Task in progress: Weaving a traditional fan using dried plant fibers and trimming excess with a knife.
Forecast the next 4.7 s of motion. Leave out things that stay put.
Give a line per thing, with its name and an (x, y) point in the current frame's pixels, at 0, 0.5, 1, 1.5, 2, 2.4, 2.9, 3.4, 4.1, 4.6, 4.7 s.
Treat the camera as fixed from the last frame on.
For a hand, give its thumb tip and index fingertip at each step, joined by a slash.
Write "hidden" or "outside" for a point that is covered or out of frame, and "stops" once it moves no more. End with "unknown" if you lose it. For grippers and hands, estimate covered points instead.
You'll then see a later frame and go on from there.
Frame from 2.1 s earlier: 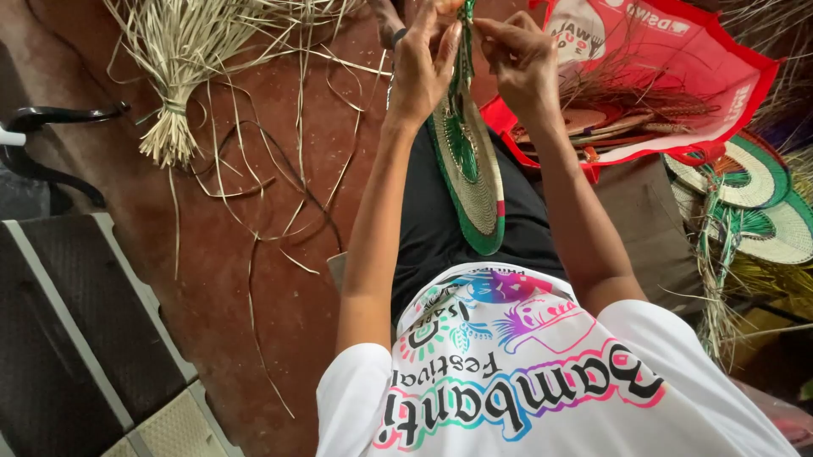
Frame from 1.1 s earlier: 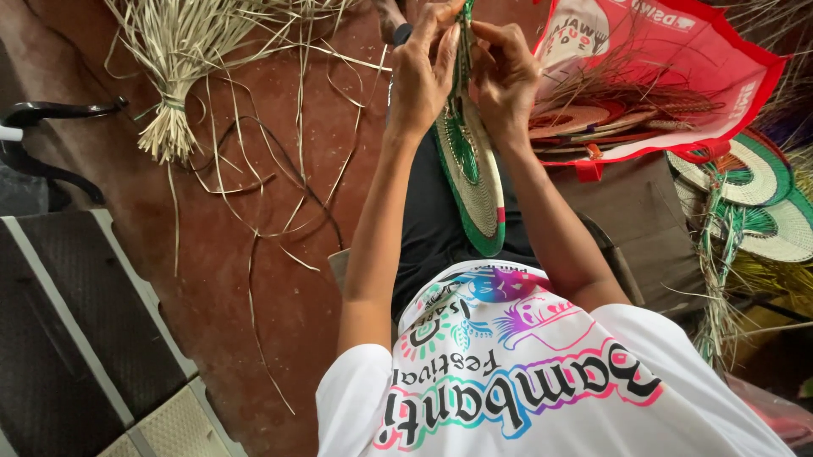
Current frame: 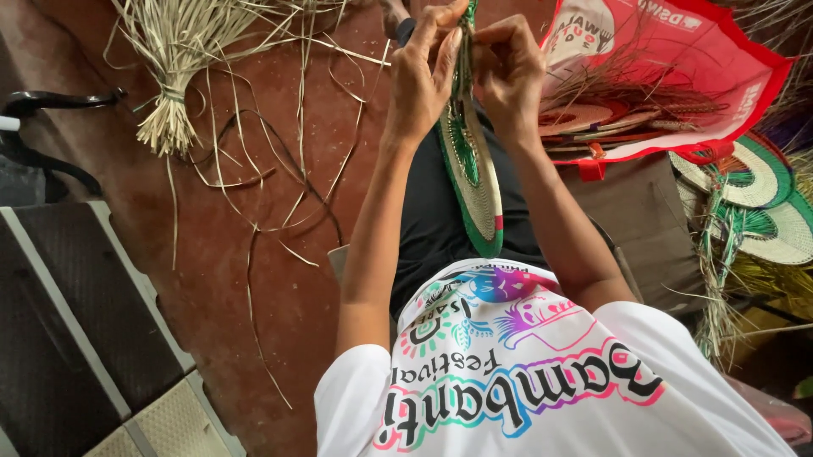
thin wooden stick tool: (551, 39) (553, 40) hidden hidden hidden hidden hidden (512, 50) (515, 49) stops
left hand: (463, 36)/(463, 8) (469, 49)/(469, 16) (478, 56)/(476, 19) (479, 55)/(476, 19) (478, 58)/(475, 23) (474, 59)/(472, 24) (475, 57)/(470, 23) (480, 59)/(478, 27) stops
right hand: (473, 52)/(479, 42) (473, 61)/(488, 55) (485, 51)/(485, 43) (487, 59)/(495, 62) (488, 59)/(498, 66) (489, 58)/(496, 69) (483, 56)/(491, 65) (484, 62)/(495, 68) (490, 69)/(500, 72) (493, 65)/(501, 65) (493, 63)/(501, 64)

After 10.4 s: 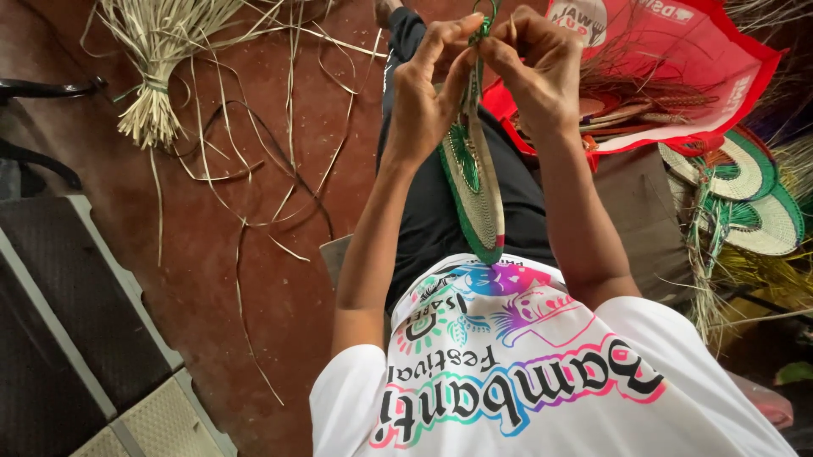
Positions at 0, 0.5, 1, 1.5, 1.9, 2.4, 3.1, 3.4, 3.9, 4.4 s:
left hand: (482, 58)/(475, 19) (474, 58)/(465, 20) (469, 57)/(458, 19) (466, 52)/(461, 18) (475, 55)/(463, 15) (475, 56)/(465, 18) (469, 53)/(464, 17) (468, 57)/(459, 17) (464, 59)/(452, 17) (455, 60)/(447, 19)
right hand: (485, 46)/(496, 53) (479, 51)/(485, 60) (468, 53)/(483, 60) (520, 41)/(493, 27) (485, 63)/(480, 39) (484, 60)/(479, 39) (476, 61)/(480, 52) (468, 50)/(477, 48) (465, 45)/(474, 46) (462, 57)/(465, 50)

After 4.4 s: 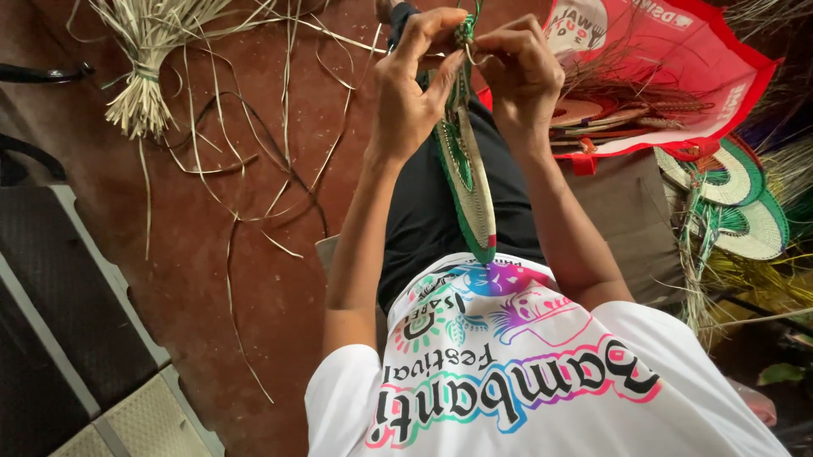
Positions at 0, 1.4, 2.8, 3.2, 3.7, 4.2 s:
left hand: (466, 59)/(461, 17) (480, 65)/(479, 46) (487, 71)/(473, 61) (491, 73)/(480, 63) stops
right hand: (473, 56)/(477, 49) (469, 61)/(476, 61) (495, 59)/(505, 63) (499, 58)/(509, 64) (497, 57)/(506, 59) (504, 59)/(505, 66)

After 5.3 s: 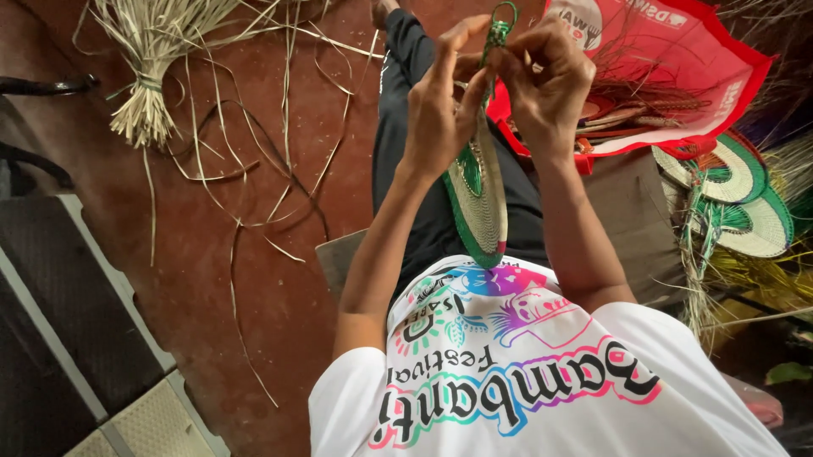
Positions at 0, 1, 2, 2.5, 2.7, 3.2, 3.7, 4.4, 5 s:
green and cream woven fan: (475, 173) (469, 168) (433, 152) (427, 148) (421, 146) (419, 143) (420, 166) (457, 180) (457, 180)
dark curved knife: hidden hidden (588, 233) (588, 233) (577, 230) (571, 227) (558, 181) (544, 159) (543, 143)
left hand: (495, 75)/(476, 21) (485, 57)/(476, 32) (457, 57)/(430, 12) (446, 55)/(409, 15) (431, 53)/(392, 14) (409, 47)/(391, 9) (391, 65)/(380, 38) (445, 138)/(399, 85) (546, 447)/(634, 434)
right hand: (491, 51)/(511, 61) outside (608, 203)/(610, 194) (585, 240)/(597, 237) (574, 254)/(587, 239) (568, 248)/(568, 236) (554, 197)/(554, 191) (544, 178)/(543, 173) (547, 167)/(547, 158)

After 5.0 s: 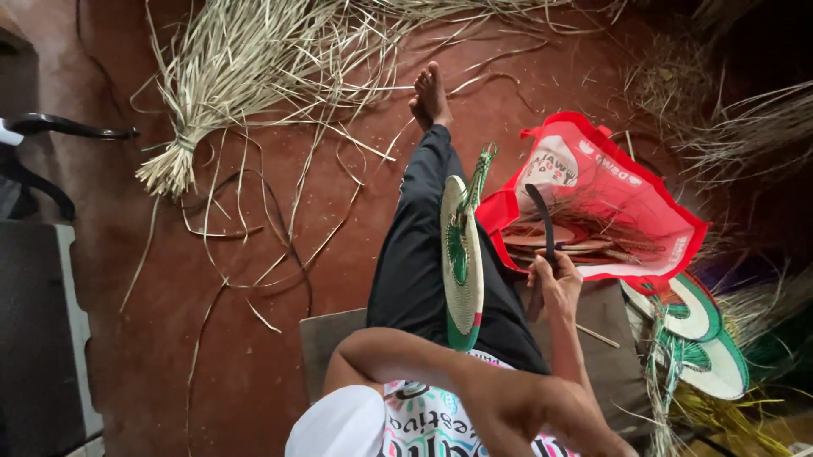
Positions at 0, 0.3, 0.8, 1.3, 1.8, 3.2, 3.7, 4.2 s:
dark curved knife: (547, 228) (554, 227) (555, 228) (556, 226) (567, 223) (596, 224) (591, 222) (588, 221)
left hand: outside (534, 446)/outside (505, 448)/(486, 452) (500, 442)/(477, 450) (430, 217)/(422, 195) (495, 159)/(493, 145) (470, 156)/(472, 136) (460, 155)/(469, 133)
right hand: (539, 260)/(540, 253) (538, 261)/(538, 254) (536, 260)/(537, 253) (535, 259)/(536, 252) (542, 255)/(545, 253) (596, 246)/(568, 244) stops

